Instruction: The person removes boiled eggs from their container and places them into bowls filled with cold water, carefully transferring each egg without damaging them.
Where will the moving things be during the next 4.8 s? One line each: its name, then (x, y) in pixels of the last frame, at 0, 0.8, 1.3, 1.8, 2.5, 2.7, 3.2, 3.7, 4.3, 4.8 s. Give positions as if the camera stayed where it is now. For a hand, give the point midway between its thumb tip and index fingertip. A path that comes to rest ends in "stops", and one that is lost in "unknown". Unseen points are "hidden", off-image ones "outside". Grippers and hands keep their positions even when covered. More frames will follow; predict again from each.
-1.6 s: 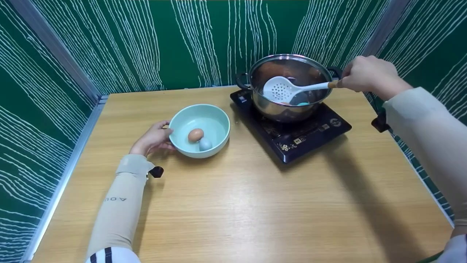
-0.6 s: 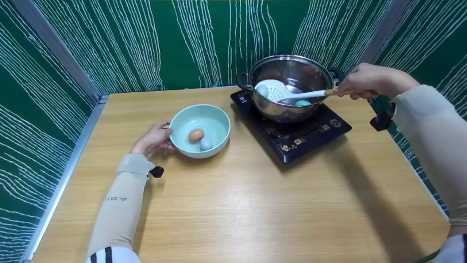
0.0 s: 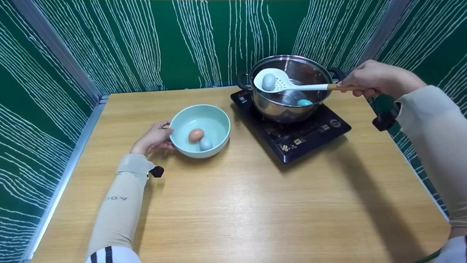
white slotted spoon with wooden handle: (295, 87) (293, 79) (275, 79) (250, 92) (235, 119) (233, 124) (231, 128) (226, 130) (227, 123) (231, 109)
pale blue egg: (269, 82) (267, 74) (252, 75) (227, 92) (203, 124) (203, 129) (199, 137) (198, 146) (202, 148) (204, 143)
right hand: (346, 86) (346, 79) (328, 78) (306, 91) (286, 115) (283, 119) (277, 122) (271, 124) (272, 118) (279, 109)

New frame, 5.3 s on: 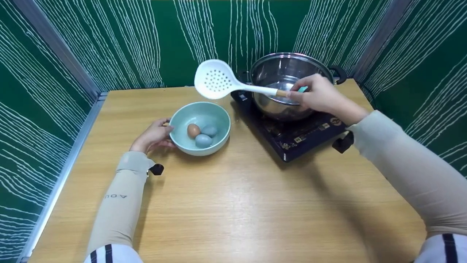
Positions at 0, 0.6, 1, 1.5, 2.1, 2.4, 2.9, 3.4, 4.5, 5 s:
white slotted spoon with wooden handle: (244, 87) (269, 73) (289, 69) (306, 70) (318, 71) (322, 68) (324, 64) (319, 75) (301, 98) (295, 95)
teal egg: (303, 89) (303, 89) (303, 89) (303, 89) (303, 89) (303, 89) (303, 89) (303, 89) hidden (265, 87)
right hand: (297, 95) (320, 84) (338, 80) (356, 79) (367, 78) (372, 76) (375, 73) (372, 77) (353, 87) (347, 90)

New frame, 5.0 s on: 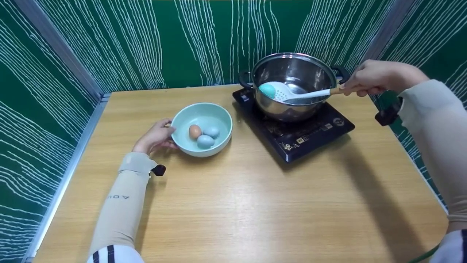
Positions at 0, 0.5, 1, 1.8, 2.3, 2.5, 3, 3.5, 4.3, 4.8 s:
white slotted spoon with wooden handle: (297, 96) (300, 82) (300, 80) (291, 73) (277, 75) (270, 75) (257, 82) (246, 90) (234, 112) (230, 125)
teal egg: (267, 91) (269, 73) (269, 69) (258, 64) (242, 66) (236, 67) (222, 76) (212, 87) (201, 113) (198, 130)
right hand: (350, 91) (351, 81) (352, 80) (344, 73) (330, 74) (323, 76) (309, 82) (299, 90) (287, 109) (279, 119)

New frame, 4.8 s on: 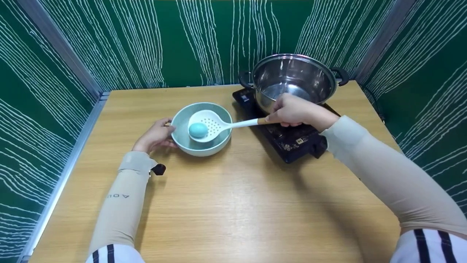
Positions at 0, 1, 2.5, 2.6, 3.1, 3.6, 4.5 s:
white slotted spoon with wooden handle: (231, 126) (231, 123) (255, 80) (259, 78) (285, 71) (306, 74) (320, 81)
teal egg: (198, 130) (203, 144) stops
right hand: (279, 120) (276, 119) (308, 87) (312, 88) (335, 80) (355, 80) (369, 84)

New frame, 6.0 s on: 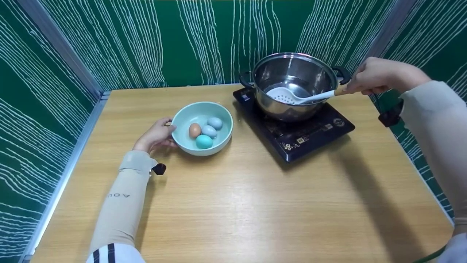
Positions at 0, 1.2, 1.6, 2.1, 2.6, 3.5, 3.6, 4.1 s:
white slotted spoon with wooden handle: (304, 100) (302, 97) (296, 92) (298, 86) (301, 84) (297, 74) (293, 74) (274, 78)
brown egg: hidden (270, 89) (264, 88) (267, 74) (275, 68) (277, 61) (275, 63) (252, 68)
right hand: (354, 92) (354, 92) (347, 88) (348, 88) (351, 87) (350, 78) (347, 77) (329, 79)

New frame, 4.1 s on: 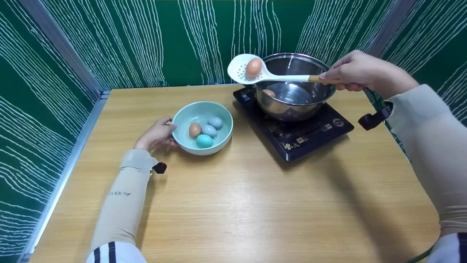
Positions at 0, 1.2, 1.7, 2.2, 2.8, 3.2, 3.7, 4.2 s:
white slotted spoon with wooden handle: (274, 77) (243, 115) (237, 128) (230, 130) (224, 129) (221, 126) (221, 124) (224, 121)
brown egg: (253, 68) (222, 111) (216, 124) (200, 132) (192, 140) (193, 142) (203, 142) (200, 142)
right hand: (328, 79) (298, 112) (287, 122) (278, 124) (269, 122) (267, 121) (268, 120) (271, 118)

